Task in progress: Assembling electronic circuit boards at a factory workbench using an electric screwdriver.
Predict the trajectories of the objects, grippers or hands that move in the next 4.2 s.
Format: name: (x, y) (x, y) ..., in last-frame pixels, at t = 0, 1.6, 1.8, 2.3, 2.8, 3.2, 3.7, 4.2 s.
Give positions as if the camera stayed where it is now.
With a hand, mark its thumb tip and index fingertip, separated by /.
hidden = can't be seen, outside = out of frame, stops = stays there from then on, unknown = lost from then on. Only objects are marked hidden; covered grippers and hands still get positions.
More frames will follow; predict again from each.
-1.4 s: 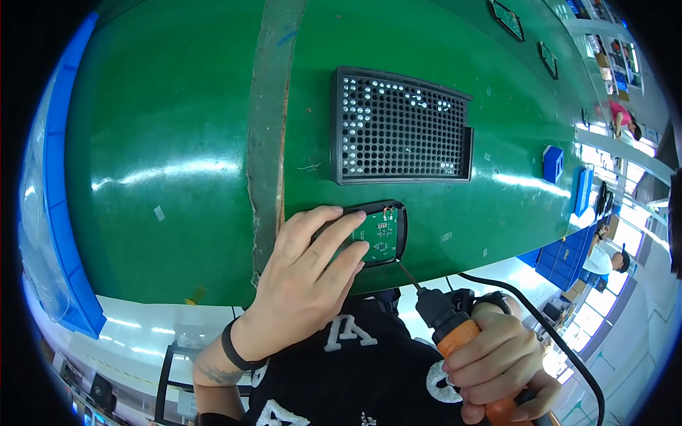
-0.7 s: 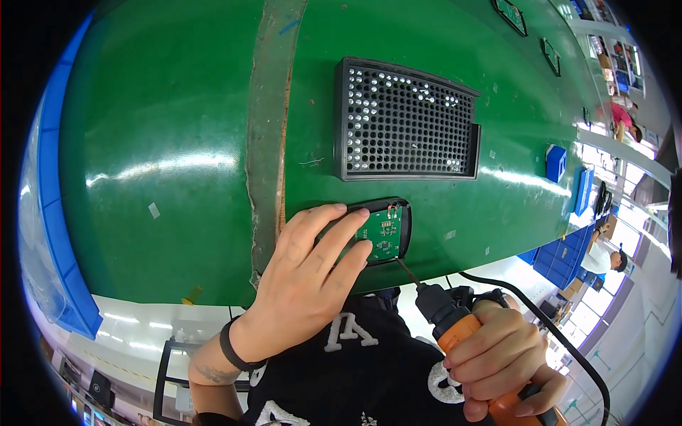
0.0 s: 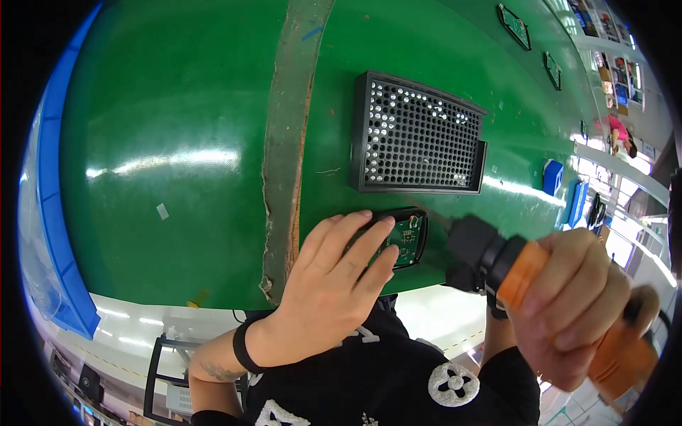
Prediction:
orange electric screwdriver: (538, 282) (448, 322) (446, 321) (457, 334) (594, 342) (621, 279) (601, 157) (582, 144)
green circuit board in black housing: (386, 241) hidden (364, 239) (364, 245) outside outside hidden hidden
green circuit board in black housing: (514, 27) (514, 27) (514, 27) (514, 27) (514, 27) (491, 17) (417, 242) (389, 240)
right hand: (563, 374)/(640, 320) (475, 419)/(580, 394) (471, 418)/(569, 399) outside/(586, 419) unknown

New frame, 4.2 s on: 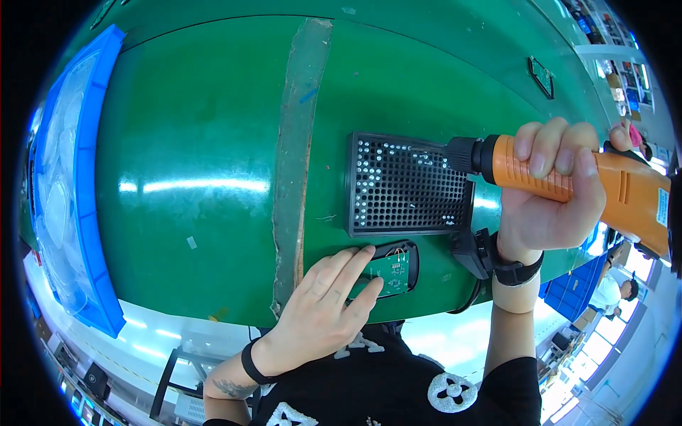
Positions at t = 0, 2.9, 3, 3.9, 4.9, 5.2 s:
orange electric screwdriver: (549, 170) (472, 366) (471, 366) (499, 290) (490, 290) (436, 372)
right hand: (590, 161)/(617, 131) (474, 424)/(537, 411) (475, 425)/(537, 410) (549, 383)/(627, 320) (542, 363)/(616, 298) outside

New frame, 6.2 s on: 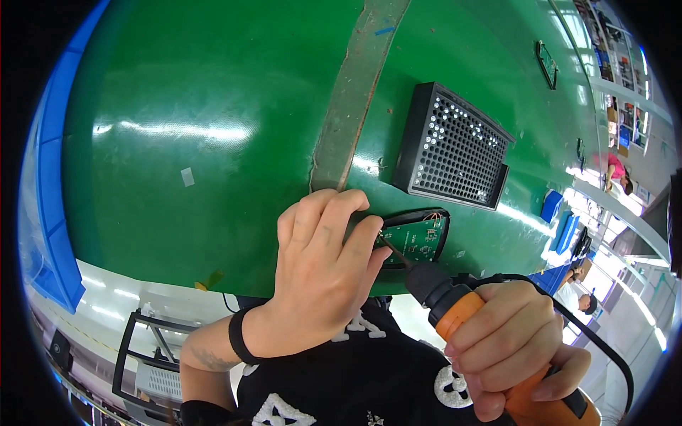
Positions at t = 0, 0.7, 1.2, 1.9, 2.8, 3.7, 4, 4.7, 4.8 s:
orange electric screwdriver: (477, 332) (590, 353) (605, 328) (613, 193) (595, 272) (503, 341) (503, 339) (572, 294) (570, 273)
green circuit board in black housing: (399, 240) (490, 103) outside hidden hidden hidden hidden hidden hidden
green circuit board in black housing: (547, 64) (547, 64) (543, 66) (393, 271) (400, 236) (411, 235) stops
left hand: (368, 255)/(374, 225) (519, 62)/(498, 47) (531, 69)/(538, 54) (379, 313)/(403, 287) (389, 265)/(401, 248) (393, 264)/(413, 250) (392, 265)/(414, 250) (391, 266)/(415, 242) (382, 260)/(400, 230)

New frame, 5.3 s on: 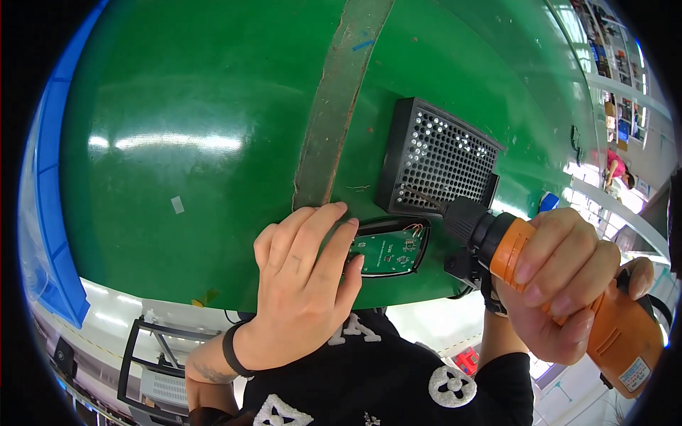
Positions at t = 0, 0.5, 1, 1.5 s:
orange electric screwdriver: (538, 266) (521, 335) (454, 347) (443, 348)
right hand: (572, 338)/(640, 286) (540, 408)/(615, 373) outside/(562, 424) outside

